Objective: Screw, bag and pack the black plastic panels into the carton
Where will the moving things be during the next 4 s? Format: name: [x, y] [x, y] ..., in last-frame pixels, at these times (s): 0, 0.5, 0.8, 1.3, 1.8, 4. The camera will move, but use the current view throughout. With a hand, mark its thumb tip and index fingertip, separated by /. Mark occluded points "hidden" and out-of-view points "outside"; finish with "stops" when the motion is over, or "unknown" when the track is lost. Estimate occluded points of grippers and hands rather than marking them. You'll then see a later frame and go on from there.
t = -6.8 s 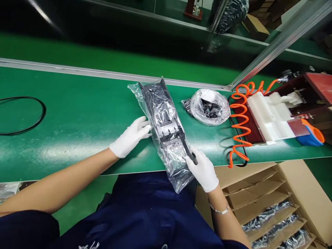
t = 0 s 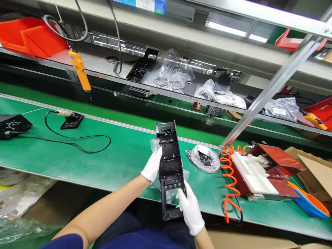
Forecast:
black plastic panel: [171, 171] [215, 175] [221, 174] [204, 173] [189, 172] [177, 170]
long clear plastic bag: [158, 172] [162, 137] [160, 124] [154, 154] [144, 142] [144, 142]
left hand: [165, 146]/[168, 145] [161, 120]/[164, 118] [173, 138]/[174, 134] [156, 153]/[157, 148] [140, 137]/[136, 134] [145, 143]/[144, 150]
right hand: [178, 187]/[181, 177] [220, 196]/[219, 199] [221, 194]/[220, 196] [210, 186]/[212, 186] [200, 184]/[201, 182] [223, 185]/[213, 183]

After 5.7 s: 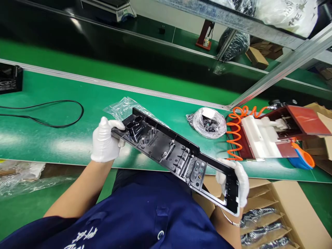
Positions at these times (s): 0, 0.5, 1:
right hand: [238, 168]/[220, 161] [233, 165]/[220, 160] [233, 161]/[220, 163]

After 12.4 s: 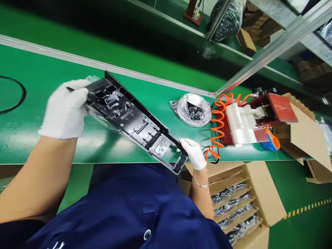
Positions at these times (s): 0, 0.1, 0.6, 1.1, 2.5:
black plastic panel: [141, 127] [140, 128] [139, 130] [129, 126] [108, 124]
left hand: [93, 89]/[89, 85] [103, 95]/[101, 91] [110, 89]/[111, 89] [96, 81]/[96, 86] [87, 80]/[92, 82]
right hand: [180, 141]/[177, 141] [178, 141]/[174, 143] [162, 149]/[161, 144] [152, 145]/[153, 138] [102, 167]/[101, 124]

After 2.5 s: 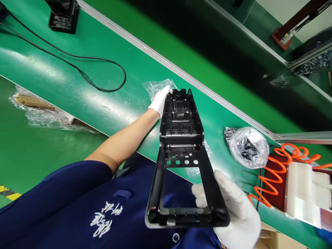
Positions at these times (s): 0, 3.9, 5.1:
black plastic panel: [182, 142] [178, 118] [171, 114]
right hand: [207, 218]/[218, 175] [217, 155]/[207, 149] [241, 140]/[243, 140]

